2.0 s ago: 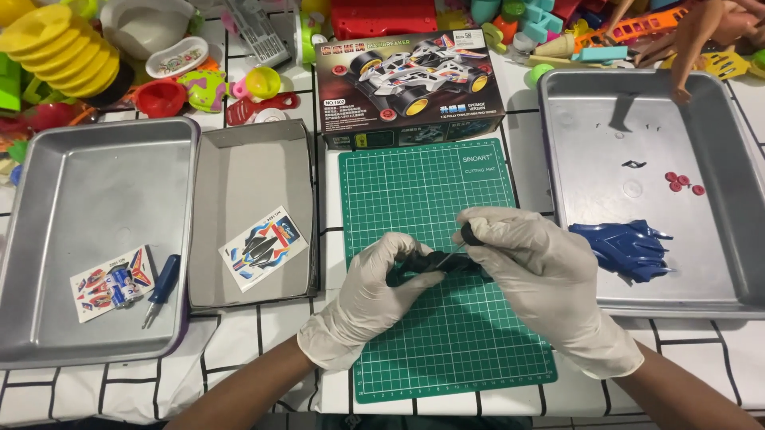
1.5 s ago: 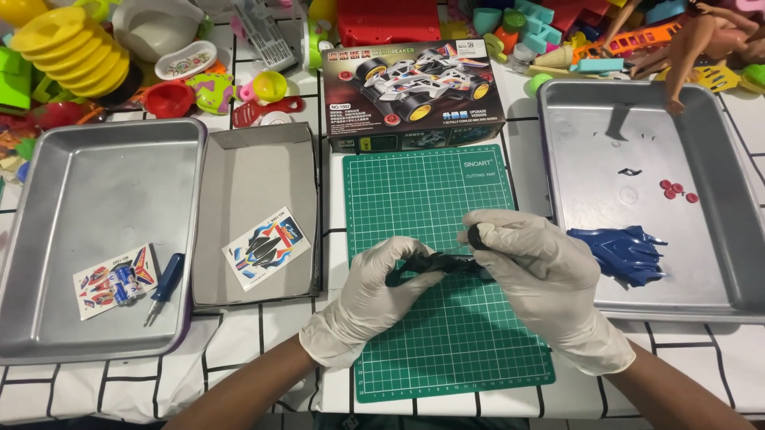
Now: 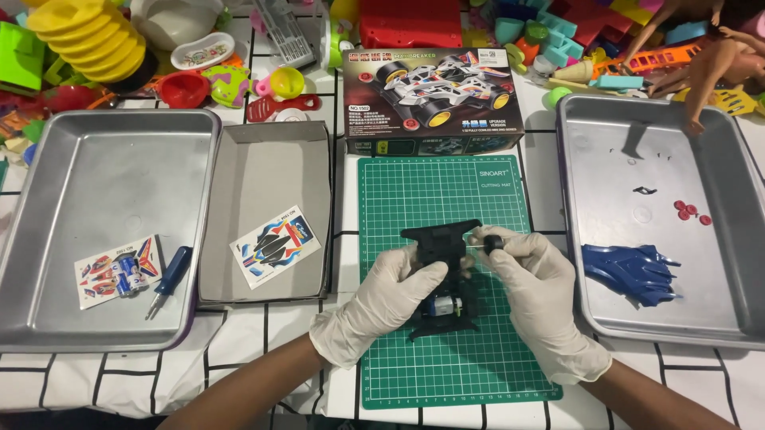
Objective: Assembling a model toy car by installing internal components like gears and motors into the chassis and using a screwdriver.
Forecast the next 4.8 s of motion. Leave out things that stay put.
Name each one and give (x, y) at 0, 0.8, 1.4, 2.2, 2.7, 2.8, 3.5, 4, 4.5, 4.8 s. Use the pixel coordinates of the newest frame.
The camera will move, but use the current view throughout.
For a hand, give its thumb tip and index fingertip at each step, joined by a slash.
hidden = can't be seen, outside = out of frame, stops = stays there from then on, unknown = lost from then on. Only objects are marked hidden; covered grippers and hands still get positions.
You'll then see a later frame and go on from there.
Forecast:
black toy car chassis: (442, 281) (437, 285) (438, 285) (437, 289) (438, 267) (439, 256) (426, 259) (437, 284) (441, 292) (451, 298)
black wheel with axle: (493, 245) (479, 259) (475, 261) (474, 267) (473, 263) (464, 268) (462, 295) (460, 315) (465, 320) (466, 329)
black wheel: hidden hidden hidden hidden hidden hidden hidden (685, 287) (522, 249) (474, 263)
left hand: (462, 262)/(467, 259) (442, 269)/(435, 293) (441, 266)/(438, 286) (444, 269)/(460, 280) (440, 255)/(416, 270) (469, 284)/(423, 232) (441, 295)/(412, 228) (463, 315)/(465, 261) (469, 317)/(471, 274) (469, 327)/(476, 273)
right hand: (490, 250)/(499, 246) (470, 277)/(466, 247) (470, 277)/(474, 250) (469, 288)/(479, 255) (469, 280)/(488, 254) (467, 278)/(480, 260) (656, 277)/(642, 249) (674, 303)/(681, 284) (527, 261)/(523, 243) (481, 265)/(469, 260)

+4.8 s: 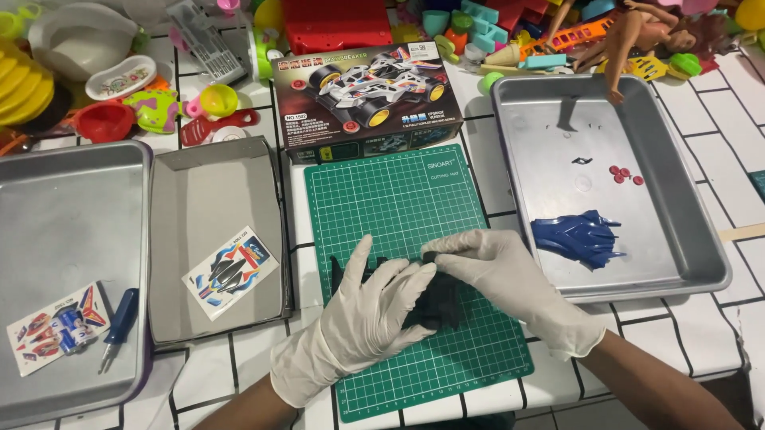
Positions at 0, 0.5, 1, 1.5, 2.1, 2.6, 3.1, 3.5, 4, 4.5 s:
black toy car chassis: (412, 295) (412, 294) (410, 297) (411, 285) (400, 289) (394, 263) (441, 256) (439, 266) (426, 277) (421, 278)
black wheel with axle: (432, 322) (429, 319) (428, 322) (429, 310) (430, 312) (432, 272) (441, 215) (422, 224) (404, 239) hidden
black wheel: (429, 257) (427, 256) hidden hidden hidden (414, 230) (404, 239) (398, 265) (393, 289) (393, 289)
blue car body shell: (577, 238) (577, 238) (577, 238) (577, 238) (577, 238) (577, 238) (577, 238) (581, 225) (449, 264) (431, 265)
left hand: (436, 319)/(430, 267) (436, 316)/(427, 261) (430, 324)/(423, 260) (410, 352)/(403, 242) (371, 321)/(373, 253) (377, 305)/(361, 225) (444, 355)/(454, 272) (412, 285)/(408, 238) (406, 308)/(392, 208) (412, 310)/(400, 223)
right hand: (436, 257)/(425, 254) (436, 259)/(427, 251) (435, 272)/(423, 261) (426, 322)/(414, 238) (424, 325)/(413, 246) (422, 341)/(433, 221) (586, 250)/(593, 197) (602, 257)/(611, 200) (479, 302)/(471, 237) (456, 301)/(445, 250)

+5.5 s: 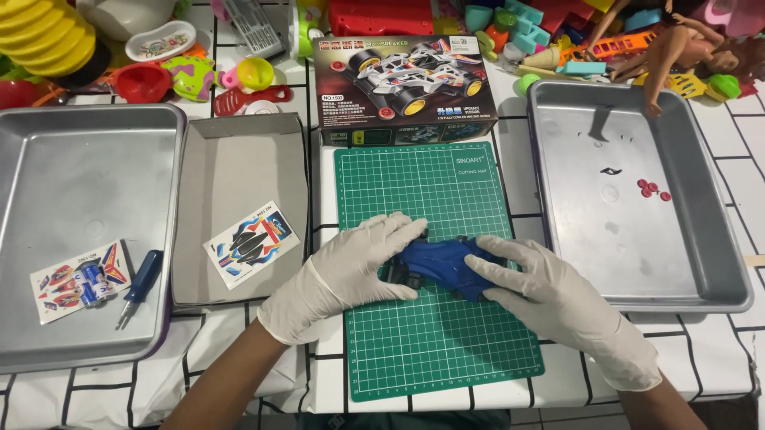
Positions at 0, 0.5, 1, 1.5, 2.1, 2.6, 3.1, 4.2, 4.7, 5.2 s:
black toy car chassis: (440, 274) (444, 276) (434, 259) (443, 277) (437, 290) (434, 290) (433, 272) (416, 247) (415, 249) (405, 245)
blue car body shell: (447, 264) (446, 265) (434, 251) (441, 293) (433, 310) (430, 311) (426, 298) (419, 267) (414, 274) (403, 268)
small black body clip: (611, 171) (611, 171) (611, 171) (611, 171) (611, 171) (611, 171) (611, 171) (549, 178) hidden hidden
left hand: (413, 300)/(426, 223) (431, 274)/(420, 223) (424, 278)/(409, 209) (445, 301)/(437, 238) (445, 281)/(426, 289) (452, 286)/(436, 300) (438, 263)/(433, 278) (401, 248)/(409, 235) (400, 246)/(410, 233) (401, 252)/(407, 236)
right hand: (488, 292)/(466, 258) (520, 270)/(469, 248) (463, 265)/(484, 234) (452, 296)/(460, 262) (446, 299)/(448, 271) (442, 302)/(443, 273) (533, 255)/(527, 196) (552, 191)/(556, 170) (435, 262)/(437, 250) (438, 266)/(425, 254)

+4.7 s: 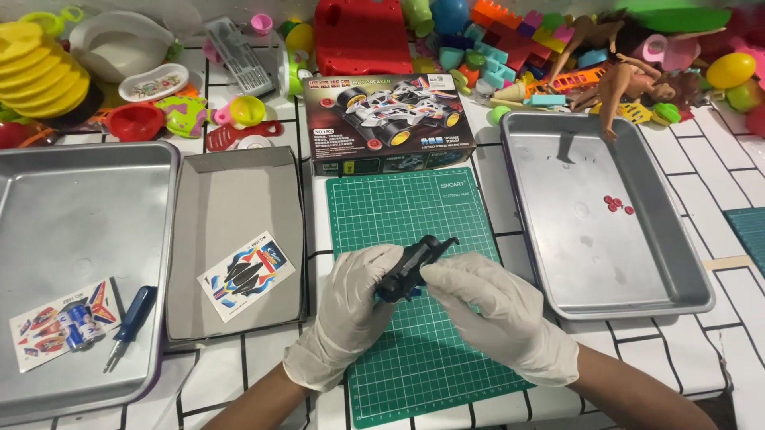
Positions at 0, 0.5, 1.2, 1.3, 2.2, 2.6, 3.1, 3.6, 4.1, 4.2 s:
black toy car chassis: (411, 268) (402, 263) (400, 278) (400, 288) (410, 259) (402, 285) (411, 290) (404, 290) (425, 298) (424, 297)
blue car body shell: (411, 291) (401, 286) (408, 293) (405, 302) (409, 273) (410, 264) (413, 282) (408, 285) (426, 292) (426, 292)
red guide roller: (612, 208) (612, 208) (612, 208) (612, 208) (612, 208) hidden hidden hidden (487, 259) (474, 266)
left hand: (396, 265)/(407, 252) (398, 271)/(404, 255) (410, 290)/(400, 263) (408, 275)/(410, 286) (419, 283)/(399, 242) (418, 277)/(403, 253) (423, 293)/(400, 250) (408, 333)/(391, 257) (407, 327)/(430, 255) (421, 330)/(430, 255)
right hand: (430, 278)/(434, 266) (433, 283)/(421, 271) (430, 303)/(429, 230) (423, 305)/(412, 249) (435, 274)/(426, 221) (567, 213)/(560, 184) (617, 211)/(612, 206) (666, 190)/(653, 183) (496, 266)/(490, 251) (482, 271)/(472, 257)

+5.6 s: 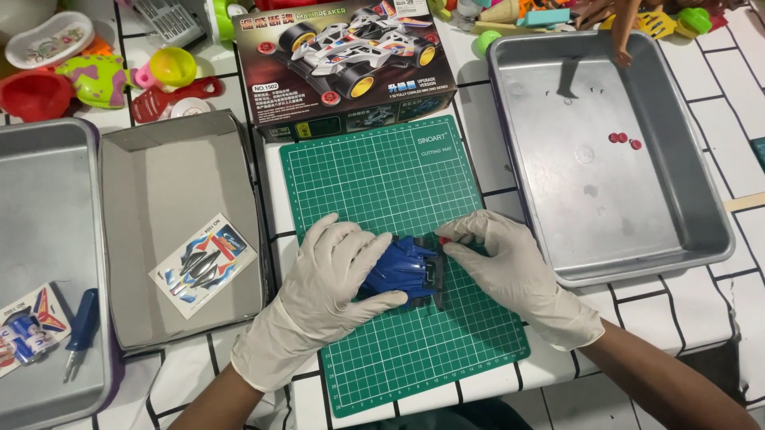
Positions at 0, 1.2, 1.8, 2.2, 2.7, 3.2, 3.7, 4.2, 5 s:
black toy car chassis: (394, 275) (395, 263) (391, 265) (379, 257) (384, 255) (373, 243) stops
blue car body shell: (396, 269) (394, 256) (390, 259) (379, 251) (384, 249) (374, 237) stops
red guide roller: (443, 240) (449, 227) (439, 229) (420, 215) (421, 210) (405, 194) (398, 194) (404, 197) (404, 197)
red guide roller: (636, 145) (636, 145) (564, 189) (509, 223) (432, 270) (430, 258) (438, 261) (440, 269) (433, 261)
left hand: (408, 301)/(385, 239) (408, 283)/(374, 230) (408, 295)/(372, 228) (399, 285)/(360, 225) (401, 284)/(364, 224) (395, 266)/(350, 213) (392, 265)/(346, 213) (393, 269)/(351, 218) (395, 269)/(352, 218)
right hand: (448, 245)/(442, 235) (659, 148)/(644, 132) (661, 138)/(644, 130) (488, 258)/(469, 247) (446, 274)/(454, 277) (438, 273)/(438, 245) (438, 269)/(437, 259) (441, 282)/(440, 265) (437, 265)/(434, 253)

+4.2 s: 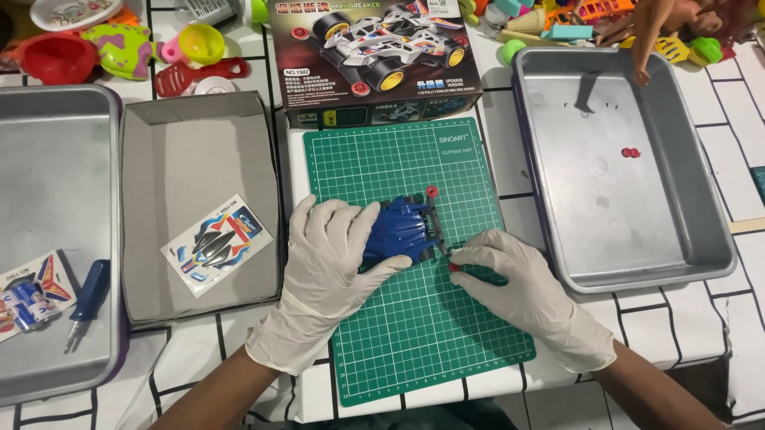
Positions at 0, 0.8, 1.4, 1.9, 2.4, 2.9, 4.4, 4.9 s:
black toy car chassis: (394, 236) (396, 238) (400, 237) (398, 237) (399, 236) (417, 254) (408, 303) (410, 298)
blue car body shell: (396, 232) (397, 232) (401, 231) (399, 231) (401, 231) (429, 251) (408, 298) (412, 293)
red guide roller: (432, 190) (432, 191) (434, 191) (433, 191) (437, 192) (470, 226) (381, 371) (382, 367)
red guide roller: (453, 266) (449, 257) (451, 252) (450, 254) (449, 257) (454, 289) (452, 361) (453, 355)
red guide roller: (635, 153) (635, 153) (635, 153) (635, 153) (635, 153) (635, 153) (438, 222) (434, 227)
left hand: (412, 261)/(371, 209) (414, 261)/(373, 208) (416, 262)/(375, 209) (414, 261)/(374, 208) (407, 259)/(378, 203) (424, 287)/(423, 215) (393, 260)/(387, 206) (413, 286)/(391, 219)
right hand: (453, 279)/(454, 262) (451, 261)/(451, 249) (451, 259)/(448, 246) (448, 260)/(448, 247) (485, 270)/(498, 280) (660, 162)/(645, 147) (440, 232)/(438, 214) (434, 233)/(429, 220)

